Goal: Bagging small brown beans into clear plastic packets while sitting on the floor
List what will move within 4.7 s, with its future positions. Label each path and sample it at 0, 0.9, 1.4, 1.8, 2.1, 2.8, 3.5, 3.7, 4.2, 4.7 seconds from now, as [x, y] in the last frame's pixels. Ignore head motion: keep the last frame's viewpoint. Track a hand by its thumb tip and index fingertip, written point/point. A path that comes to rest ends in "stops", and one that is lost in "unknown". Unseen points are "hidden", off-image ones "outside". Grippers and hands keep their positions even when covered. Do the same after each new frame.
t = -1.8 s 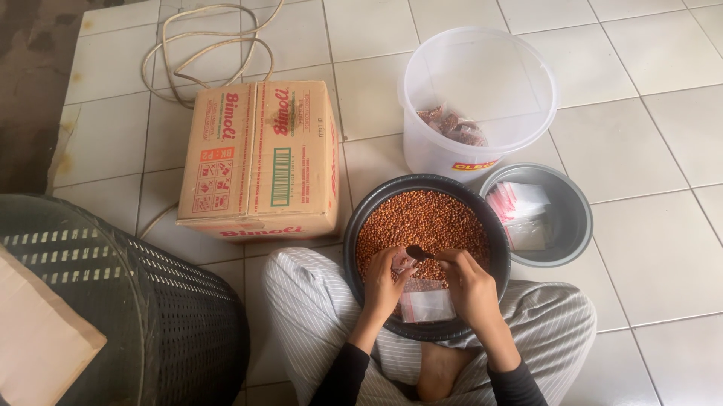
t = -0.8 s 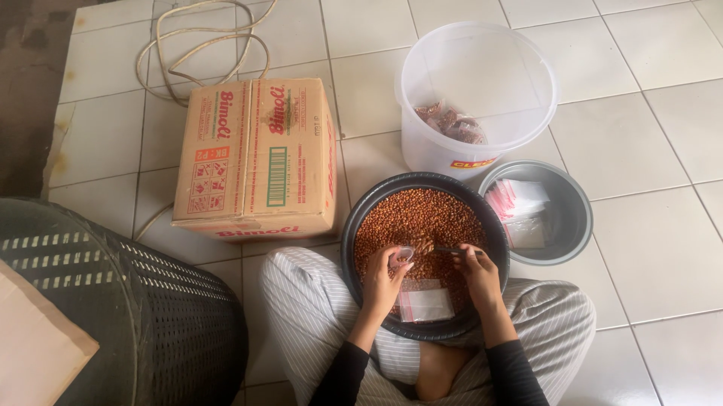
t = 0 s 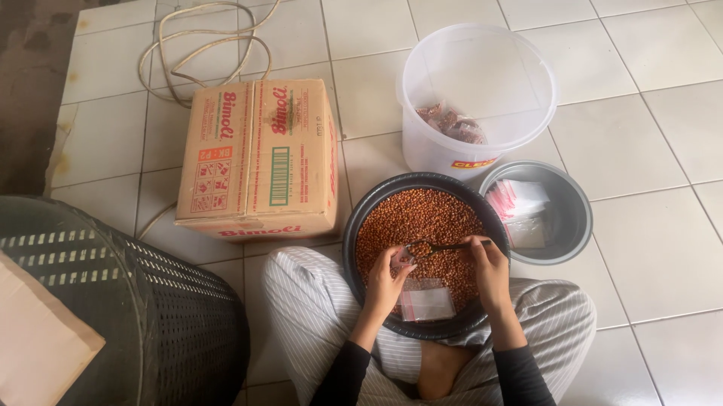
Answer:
small black spoon: [438, 247] [452, 238] [452, 258] [444, 249] [445, 247] [439, 251] [444, 230] [451, 240] [439, 252] [440, 250]
right hand: [474, 238]/[464, 239] [477, 244]/[469, 239] [477, 250]/[467, 251] [477, 248]/[468, 247] [480, 248]/[471, 246] [472, 243]/[460, 243] [472, 246]/[463, 238] [477, 242]/[467, 238] [457, 249]/[448, 246] [457, 248]/[448, 245]

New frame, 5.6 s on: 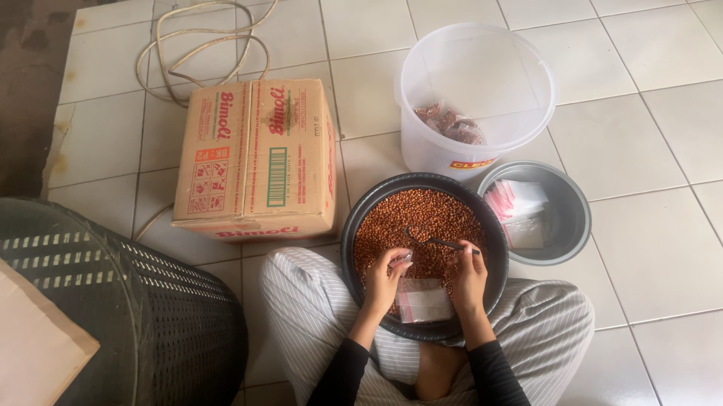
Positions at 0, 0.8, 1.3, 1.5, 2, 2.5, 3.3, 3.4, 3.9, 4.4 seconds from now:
small black spoon: [438, 242] [442, 243] [440, 251] [422, 251] [437, 243] [449, 256] [445, 243] [445, 243] [448, 242] [440, 249]
right hand: [469, 247]/[460, 243] [474, 248]/[465, 245] [470, 243]/[461, 245] [426, 256]/[424, 256] [463, 249]/[453, 246] [470, 248]/[461, 250] [477, 243]/[467, 242] [477, 242]/[468, 242] [481, 244]/[471, 243] [469, 244]/[458, 244]

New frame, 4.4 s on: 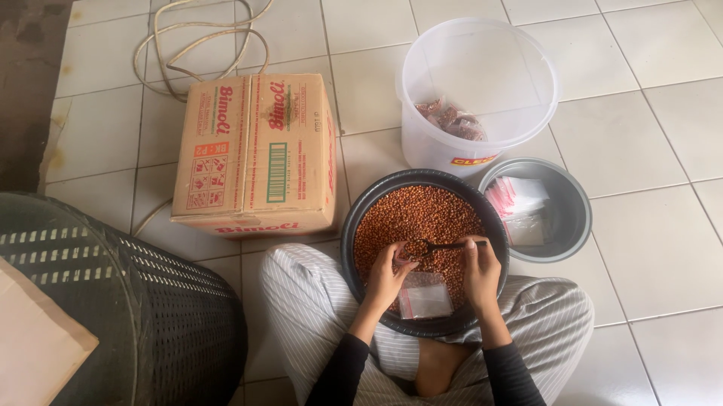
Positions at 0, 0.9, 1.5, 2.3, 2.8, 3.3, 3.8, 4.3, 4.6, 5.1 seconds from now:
small black spoon: [441, 246] [449, 252] [444, 245] [438, 247] [432, 248] [430, 256] [432, 252] [417, 256] [429, 255] [448, 245]
left hand: [417, 263]/[404, 243] [420, 263]/[405, 242] [418, 263]/[405, 243] [418, 264]/[404, 244] [420, 265]/[406, 244] [411, 257]/[400, 236] [410, 267]/[396, 231] [412, 265]/[401, 232] [414, 264]/[403, 232] [414, 262]/[398, 235]
right hand: [470, 240]/[459, 241] [457, 246]/[451, 249] [475, 245]/[467, 244] [475, 239]/[464, 241] [450, 250]/[442, 251] [440, 256]/[442, 250] [454, 266]/[445, 261] [431, 259]/[424, 261] [462, 258]/[450, 259] [485, 260]/[471, 257]

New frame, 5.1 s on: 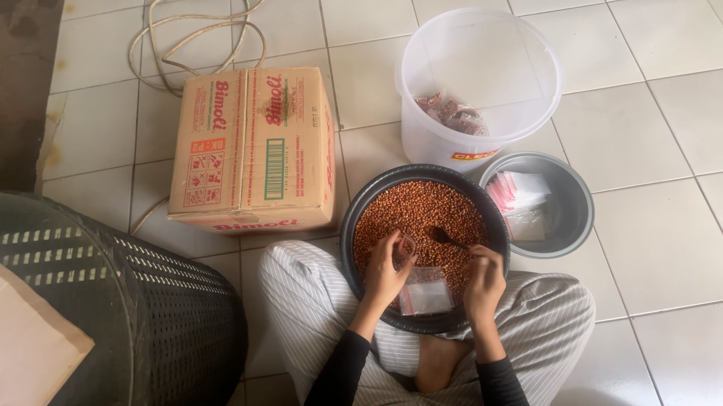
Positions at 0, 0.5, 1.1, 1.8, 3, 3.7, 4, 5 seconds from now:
small black spoon: [450, 240] [435, 247] stops
small clear zip packet: [404, 248] [406, 251] [417, 268] [417, 270] [478, 130] [471, 111] stops
left hand: [416, 257]/[399, 230] [399, 248]/[405, 238] [410, 255]/[411, 255] [415, 260]/[415, 260] [475, 132]/[473, 110] [465, 169]/[470, 142] [418, 247]/[421, 236] [405, 270]/[415, 277]
right hand: [488, 256]/[473, 252] [438, 256]/[439, 254] [427, 261]/[431, 259] [428, 263]/[432, 264] [486, 140]/[502, 119] [478, 166]/[485, 138] [444, 251]/[445, 237] [441, 290]/[451, 280]

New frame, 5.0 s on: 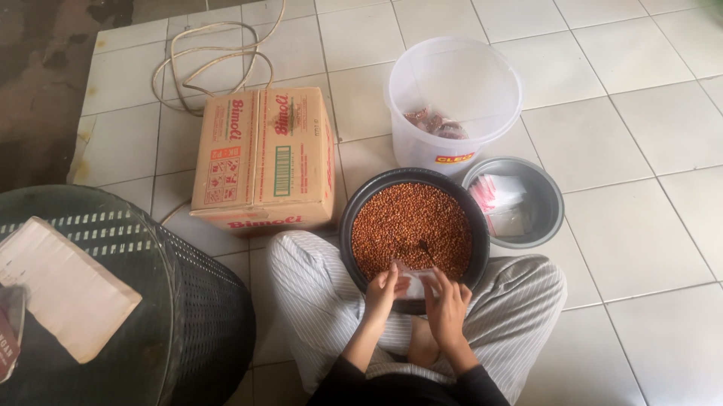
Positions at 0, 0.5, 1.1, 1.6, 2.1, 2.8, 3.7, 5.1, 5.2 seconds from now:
small clear zip packet: [415, 283] [417, 255] [403, 239] [416, 246] [423, 253] [419, 264] [403, 257] [407, 258] [400, 250]
left hand: [394, 265]/[405, 273] [406, 259]/[407, 264] [422, 258]/[409, 263] [428, 264]/[419, 259] [417, 257]/[408, 266] [435, 279]/[426, 239] [393, 251]/[396, 228] [413, 257]/[411, 247] [412, 253]/[402, 239]
right hand: [428, 283]/[435, 272] [437, 270]/[434, 261] [422, 259]/[424, 255] [426, 262]/[424, 260] [428, 272]/[433, 268] [432, 263]/[436, 265] [421, 253]/[417, 242] [442, 271]/[444, 271] [449, 269]/[450, 265]

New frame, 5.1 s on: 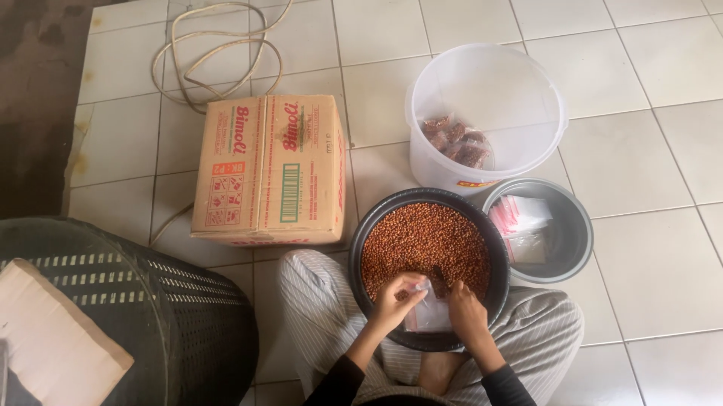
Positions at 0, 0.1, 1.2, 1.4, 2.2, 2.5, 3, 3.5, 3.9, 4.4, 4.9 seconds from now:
small black spoon: [442, 279] [443, 276] [453, 260] [452, 263] [460, 267] [461, 268] [436, 278] [439, 265] [455, 248] [445, 268] [449, 265]
small clear zip packet: [420, 293] [413, 284] [403, 275] [407, 277] [406, 276] [407, 278] [412, 284] [412, 278] stops
left hand: [426, 294]/[425, 282] [425, 288]/[416, 272] [423, 282]/[402, 257] [423, 283]/[408, 261] [424, 283]/[407, 259] [425, 284]/[409, 260] [428, 289]/[418, 265] stops
right hand: [453, 295]/[456, 294] [461, 294]/[463, 289] [463, 268]/[463, 269] [468, 274]/[466, 275] [479, 278]/[478, 280] [482, 278]/[481, 280] [456, 279]/[455, 278] [469, 271]/[463, 265] [473, 277]/[474, 261] [454, 277]/[452, 275] [470, 279]/[466, 274]

